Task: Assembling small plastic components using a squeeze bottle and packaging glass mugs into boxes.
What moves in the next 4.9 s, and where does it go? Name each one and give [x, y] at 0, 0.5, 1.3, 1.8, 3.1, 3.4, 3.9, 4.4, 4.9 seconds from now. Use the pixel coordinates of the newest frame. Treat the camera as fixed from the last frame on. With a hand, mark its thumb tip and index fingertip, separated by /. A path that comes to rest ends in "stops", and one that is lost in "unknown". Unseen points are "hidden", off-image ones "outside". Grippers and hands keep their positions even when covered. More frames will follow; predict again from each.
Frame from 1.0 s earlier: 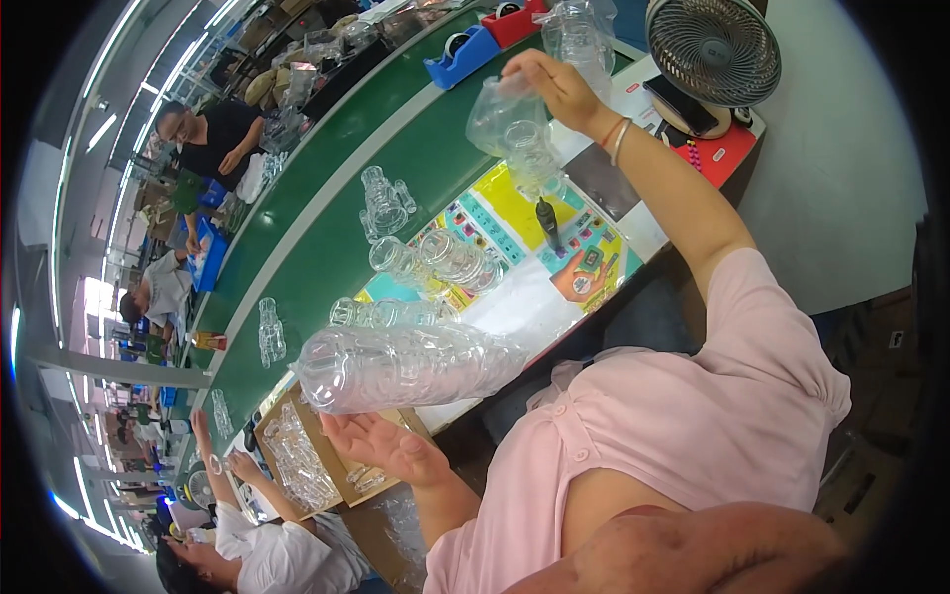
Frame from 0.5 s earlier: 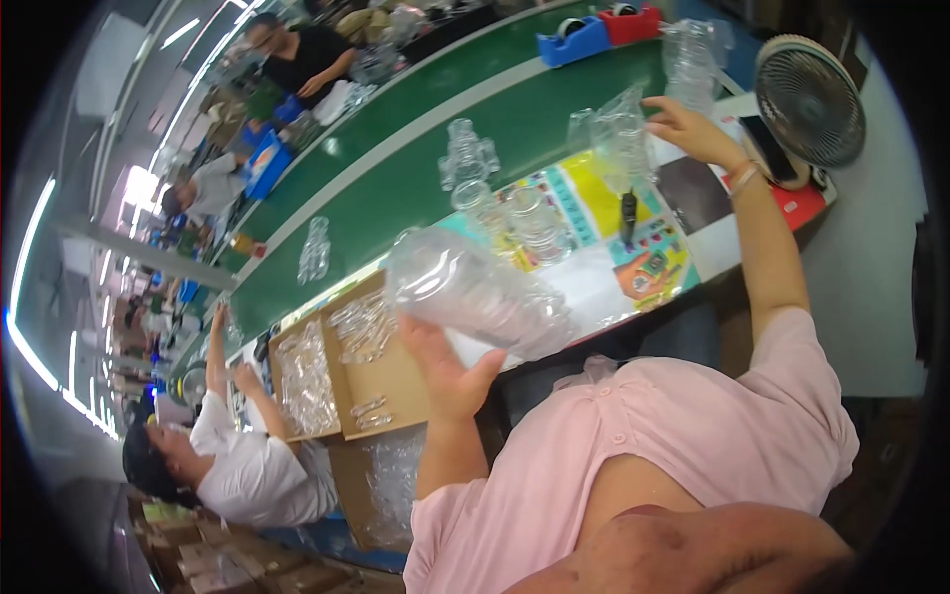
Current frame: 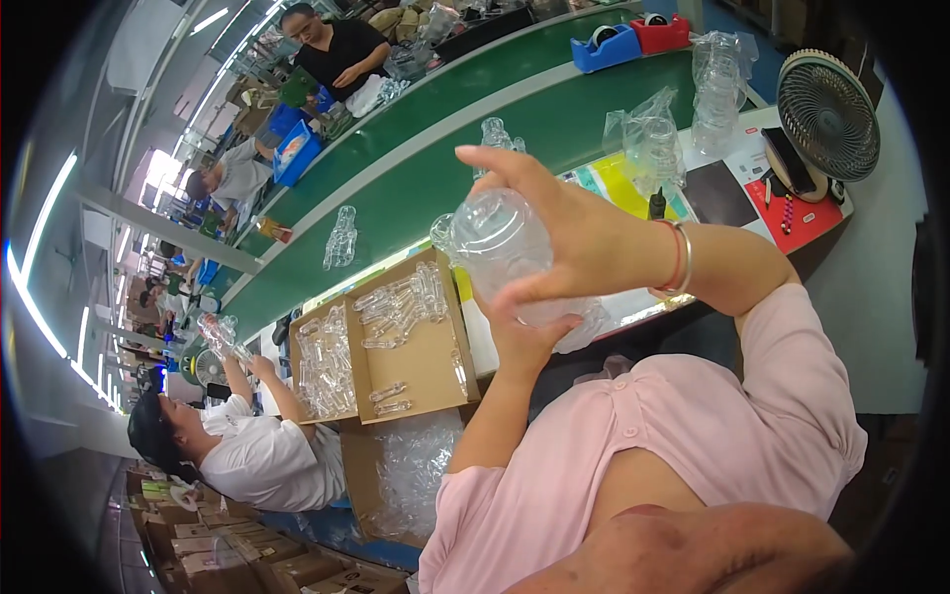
clear glass mug: [502, 241] [520, 157] [591, 246] [607, 249] stops
clear glass mug: [546, 297] [555, 300] [515, 287] [513, 292] [518, 290] [518, 290] [518, 290] [552, 234] [537, 232]
long clear plastic bag: [527, 279] [561, 310] [521, 295] [516, 299] [405, 247] [381, 354] [369, 392] hidden hidden
small clear plastic bag: hidden hidden [600, 268] [609, 191] [680, 292] [672, 299] [600, 334] hidden hidden
left hand: [578, 322]/[498, 272] [585, 322]/[507, 265] [560, 315]/[496, 279] [548, 326]/[458, 282] [283, 268]/[287, 262] [265, 361]/[286, 355] [455, 349]/[413, 295] [551, 340]/[506, 280] [541, 327]/[514, 279]
right hand: [515, 303]/[477, 155] outside [606, 251]/[593, 240] [666, 156]/[635, 147] [658, 259]/[652, 228] [656, 259]/[646, 226] [539, 298]/[515, 237] [639, 99]/[623, 38] [574, 225]/[579, 134]

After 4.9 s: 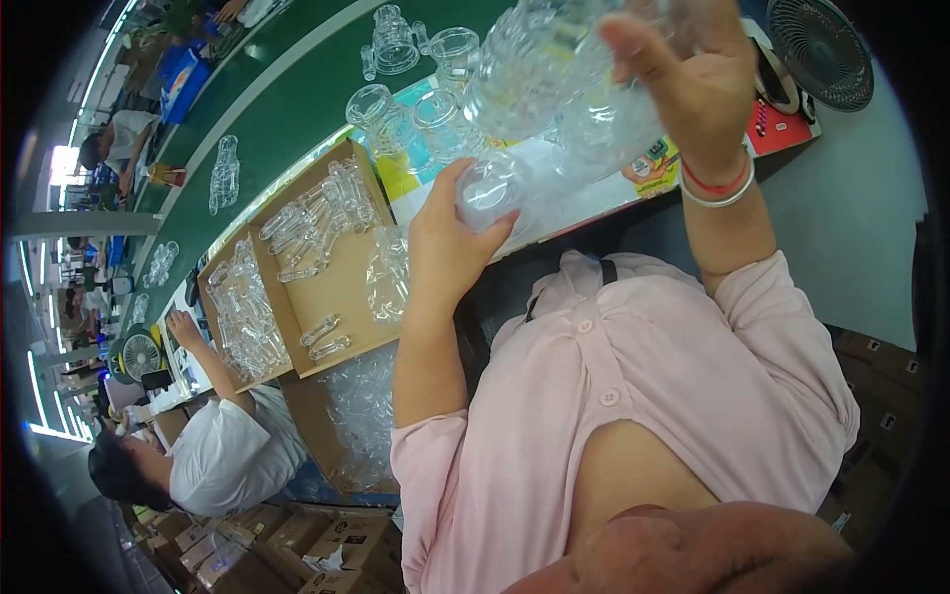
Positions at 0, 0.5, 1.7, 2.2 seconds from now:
clear glass mug: [557, 67] [505, 130] [527, 144] [527, 144]
small clear lid in plastic wrap: [491, 190] [416, 222] [454, 230] [449, 223]
left hand: [510, 221]/[468, 160] [430, 267]/[426, 189] [441, 271]/[426, 199] [407, 203]/[402, 198]
right hand: [663, 48]/outside [510, 154]/[501, 101] [491, 260]/[457, 195] [490, 242]/[470, 175]

